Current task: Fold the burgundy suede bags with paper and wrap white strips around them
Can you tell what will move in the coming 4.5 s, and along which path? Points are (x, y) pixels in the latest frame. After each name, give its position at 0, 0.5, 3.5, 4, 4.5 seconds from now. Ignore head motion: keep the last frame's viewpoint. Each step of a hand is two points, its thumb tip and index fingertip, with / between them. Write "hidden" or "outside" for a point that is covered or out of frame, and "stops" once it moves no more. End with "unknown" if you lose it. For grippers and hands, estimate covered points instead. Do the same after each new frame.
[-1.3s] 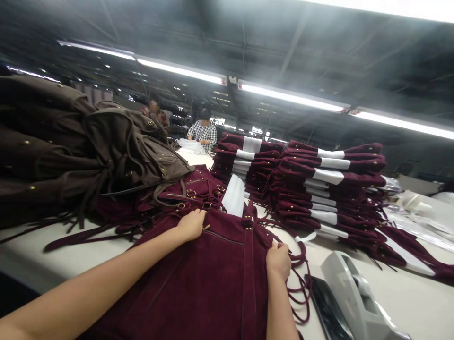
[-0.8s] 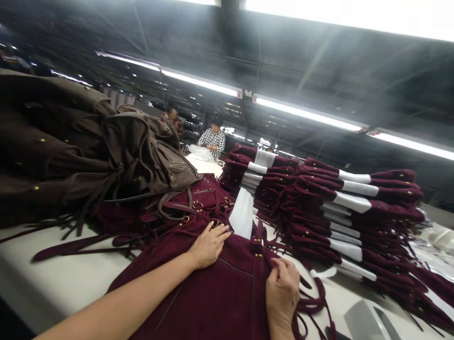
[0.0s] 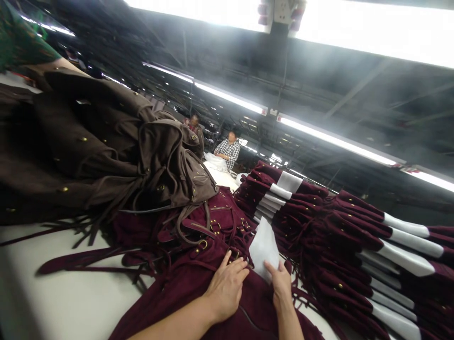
white paper strip: (266, 257) (271, 282) outside outside outside
left hand: (239, 285)/(252, 273) (234, 273)/(247, 279) outside/(245, 323) outside outside

